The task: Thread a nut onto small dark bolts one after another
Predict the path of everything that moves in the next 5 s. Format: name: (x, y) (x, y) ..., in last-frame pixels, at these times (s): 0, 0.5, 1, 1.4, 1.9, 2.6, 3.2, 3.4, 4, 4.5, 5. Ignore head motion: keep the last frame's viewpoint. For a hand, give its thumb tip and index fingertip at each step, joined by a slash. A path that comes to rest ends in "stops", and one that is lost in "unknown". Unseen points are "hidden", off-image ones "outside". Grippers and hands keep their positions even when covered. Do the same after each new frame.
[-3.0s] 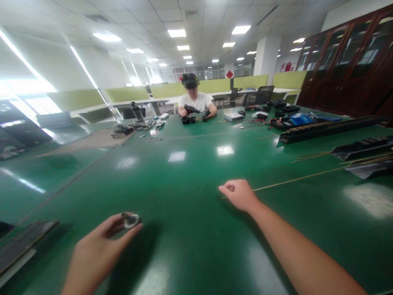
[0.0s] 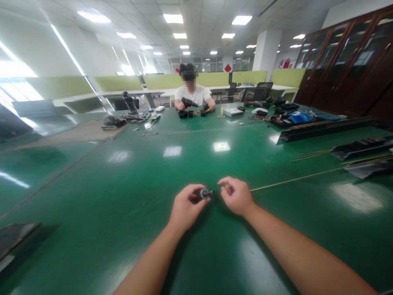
right hand: (225, 190)/(219, 185) (223, 198)/(215, 187) (219, 200)/(213, 193) (217, 200)/(213, 195) (215, 201)/(212, 198) (215, 200)/(213, 198) (215, 200)/(213, 199) (215, 199)/(213, 198) (214, 200)/(214, 198) (216, 198)/(217, 197) (216, 196)/(217, 195)

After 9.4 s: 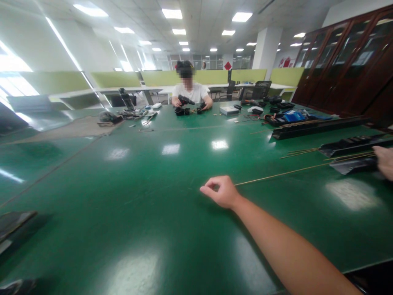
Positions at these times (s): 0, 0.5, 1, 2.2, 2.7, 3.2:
small dark bolt with round silver nut: hidden hidden (122, 185) (195, 186) stops
right hand: (201, 189)/(205, 193) (200, 190)/(205, 193) (203, 188)/(205, 193) (205, 188)/(200, 184) stops

